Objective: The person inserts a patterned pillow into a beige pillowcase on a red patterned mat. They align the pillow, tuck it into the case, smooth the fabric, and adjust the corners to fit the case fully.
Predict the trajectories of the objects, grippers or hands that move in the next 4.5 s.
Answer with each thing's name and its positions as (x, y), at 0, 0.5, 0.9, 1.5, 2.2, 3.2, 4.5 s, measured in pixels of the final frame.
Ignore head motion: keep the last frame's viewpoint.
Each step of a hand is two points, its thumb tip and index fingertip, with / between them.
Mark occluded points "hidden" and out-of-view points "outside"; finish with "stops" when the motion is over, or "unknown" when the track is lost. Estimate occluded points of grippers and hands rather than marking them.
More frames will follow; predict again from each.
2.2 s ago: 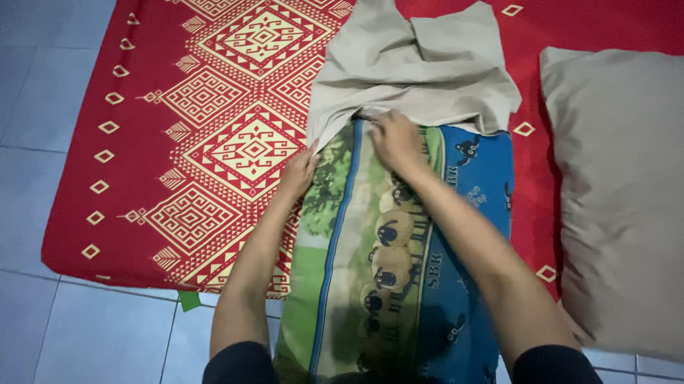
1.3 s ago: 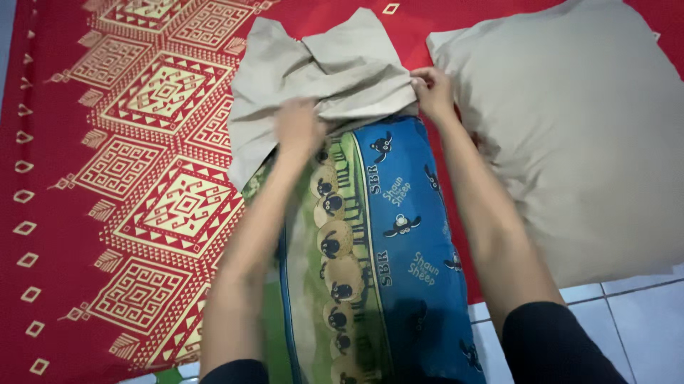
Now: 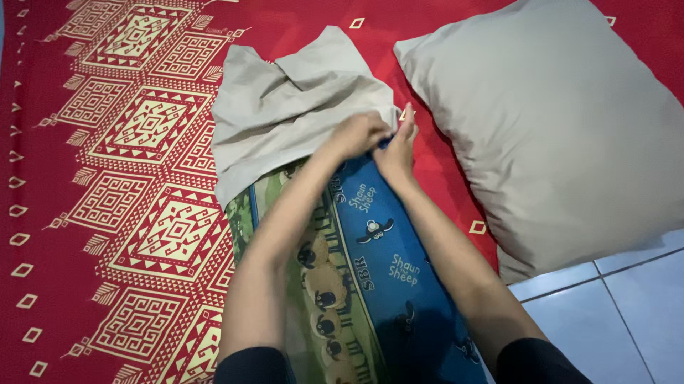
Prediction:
blue and green sheep-patterned pillow: (347, 251) (346, 264) (351, 269) (356, 280) (361, 273) stops
beige pillowcase: (299, 107) (311, 113) (316, 123) (318, 131) (323, 129) (322, 139) (320, 141)
left hand: (385, 136)/(387, 132) (240, 184)/(239, 171) (253, 212)/(248, 205) (293, 197)/(291, 188) (260, 215)/(251, 202) (261, 220)/(248, 207) (268, 232)/(238, 218)
right hand: (373, 141)/(413, 109) (422, 150)/(421, 143) (424, 171)/(423, 165) (370, 187)/(367, 179) (392, 189)/(407, 155) (422, 165)/(423, 145) (408, 192)/(432, 160)

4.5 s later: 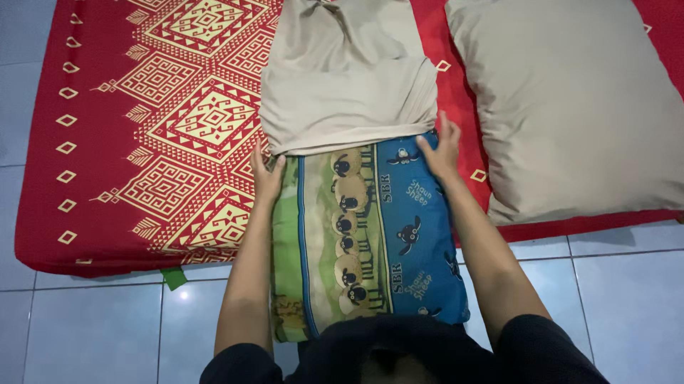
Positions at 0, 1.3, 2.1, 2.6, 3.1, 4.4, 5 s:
blue and green sheep-patterned pillow: (363, 203) (367, 210) (366, 215) (366, 217) (366, 216) (366, 215) (366, 209)
beige pillowcase: (348, 77) (354, 79) (350, 85) (350, 85) (353, 86) (354, 96) (354, 95)
left hand: (284, 157)/(259, 139) (300, 157)/(287, 137) (307, 154)/(295, 138) (284, 147)/(282, 148) (342, 152)/(336, 139) (332, 164)/(323, 135) (345, 158)/(340, 148)
right hand: (418, 139)/(444, 113) (421, 139)/(422, 115) (396, 154)/(398, 123) (411, 140)/(418, 128) (382, 153)/(377, 128) (388, 149)/(396, 121) (379, 153)/(371, 132)

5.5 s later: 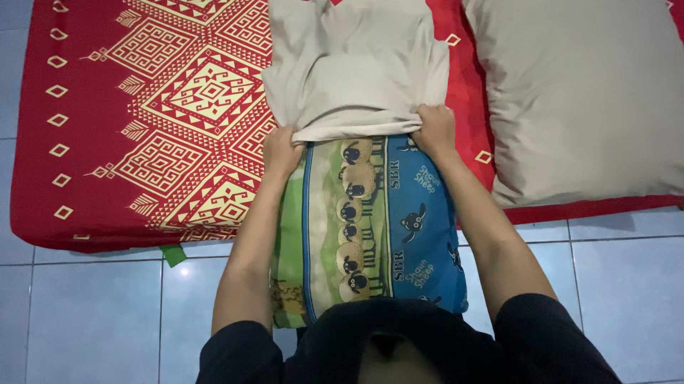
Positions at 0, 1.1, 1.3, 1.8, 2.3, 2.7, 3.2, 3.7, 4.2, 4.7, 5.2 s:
blue and green sheep-patterned pillow: (366, 192) (365, 198) (366, 199) (393, 165) (374, 178) (332, 178) (333, 173) (346, 187) (359, 182) stops
beige pillowcase: (356, 73) (357, 74) (355, 76) (376, 29) outside (338, 58) (336, 53) (340, 60) (349, 56) (350, 70) (349, 69)
left hand: (303, 143)/(297, 133) (304, 156)/(282, 130) (318, 157)/(280, 140) (326, 112)/(302, 103) (356, 111)/(367, 104) (254, 161)/(250, 151) (258, 130)/(215, 113) (278, 136)/(249, 117) (305, 120)/(285, 85) (313, 127)/(315, 115) (304, 133)/(304, 118)
right hand: (410, 123)/(416, 113) (425, 122)/(456, 93) (421, 128)/(436, 123) (439, 83)/(454, 45) (307, 52)/outside (259, 160)/(251, 131) (398, 140)/(431, 114) (400, 116)/(417, 97) (404, 112)/(427, 78) (384, 117)/(382, 106) (378, 120)/(382, 113)

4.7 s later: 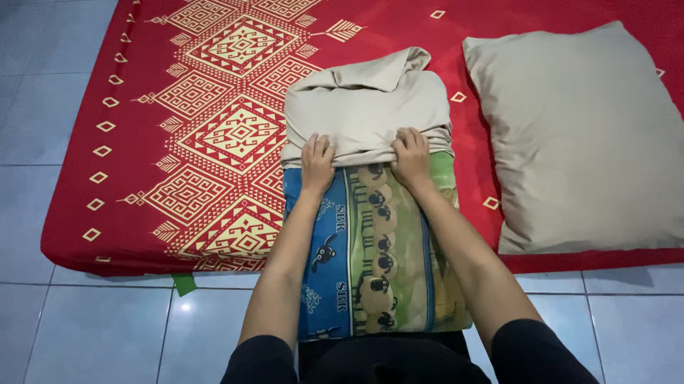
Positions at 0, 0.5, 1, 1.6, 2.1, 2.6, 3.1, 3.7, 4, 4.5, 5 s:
beige pillowcase: (368, 112) (367, 111) (367, 121) (370, 113) (370, 132) (376, 110) (368, 106) (372, 102) (369, 114) (365, 118) (365, 123)
left hand: (331, 160)/(333, 150) (322, 166)/(323, 152) (310, 173)/(304, 169) (311, 101)/(303, 88) (313, 74)/(319, 77) (323, 86)/(317, 85) (330, 156)/(323, 128) (313, 168)/(310, 165) (310, 185)/(306, 172) (330, 189)/(331, 167) (302, 192)/(291, 174)
right hand: (397, 154)/(396, 144) (392, 157)/(396, 151) (417, 159)/(426, 144) (443, 96)/(449, 88) (406, 93)/(416, 91) (413, 57)/(420, 32) (390, 145)/(391, 122) (376, 164)/(380, 158) (404, 166)/(402, 150) (427, 162)/(426, 148) (436, 161)/(440, 155)

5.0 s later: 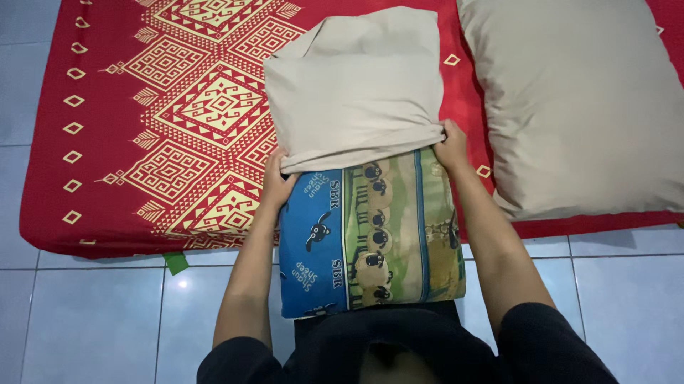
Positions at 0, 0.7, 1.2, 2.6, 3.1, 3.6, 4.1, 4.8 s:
blue and green sheep-patterned pillow: (367, 197) (369, 203) (370, 204) (372, 202) (369, 200) (370, 199) (370, 210) (365, 211)
beige pillowcase: (358, 94) (358, 101) (358, 102) (359, 109) (359, 107) (359, 103) (360, 107) (353, 110)
left hand: (296, 170)/(283, 152) (311, 172)/(312, 154) (335, 173)/(325, 149) (302, 193)/(287, 173) (313, 185)/(293, 163) (342, 170)/(333, 157) (333, 181)/(325, 162) (295, 177)/(289, 165)
right hand: (432, 132)/(437, 125) (415, 145)/(411, 126) (383, 160)/(381, 137) (434, 150)/(450, 130) (421, 162)/(447, 135) (400, 157)/(391, 137) (347, 179)/(343, 157) (314, 166)/(311, 159)

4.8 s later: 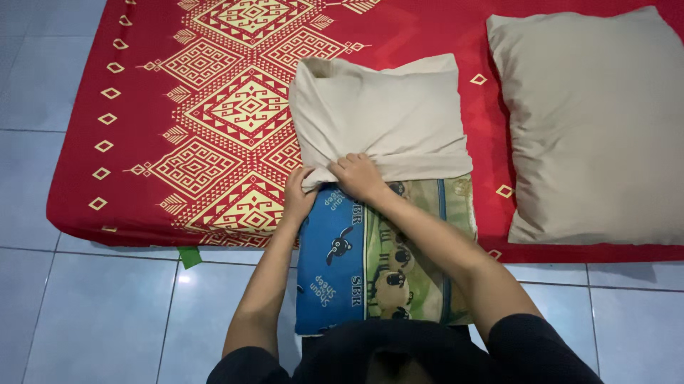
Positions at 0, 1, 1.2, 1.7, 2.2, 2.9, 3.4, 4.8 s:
blue and green sheep-patterned pillow: (383, 224) (389, 212) (387, 211) (387, 216) (386, 218) (388, 237) (384, 232) (411, 161)
beige pillowcase: (379, 123) (381, 113) (379, 113) (379, 119) (378, 125) (377, 138) (377, 137) (415, 4)
left hand: (315, 184)/(310, 172) (349, 177)/(351, 154) (357, 167)/(356, 156) (334, 189)/(333, 171) (316, 183)/(305, 196) (345, 224)/(346, 217) (332, 174)/(303, 153) (388, 125)/(378, 124)
right hand: (336, 175)/(334, 168) (427, 152)/(419, 137) (428, 159)/(425, 151) (454, 169)/(450, 156) (465, 160)/(458, 168) (452, 199)/(455, 196) (454, 165)/(442, 163) (391, 73)/(424, 29)

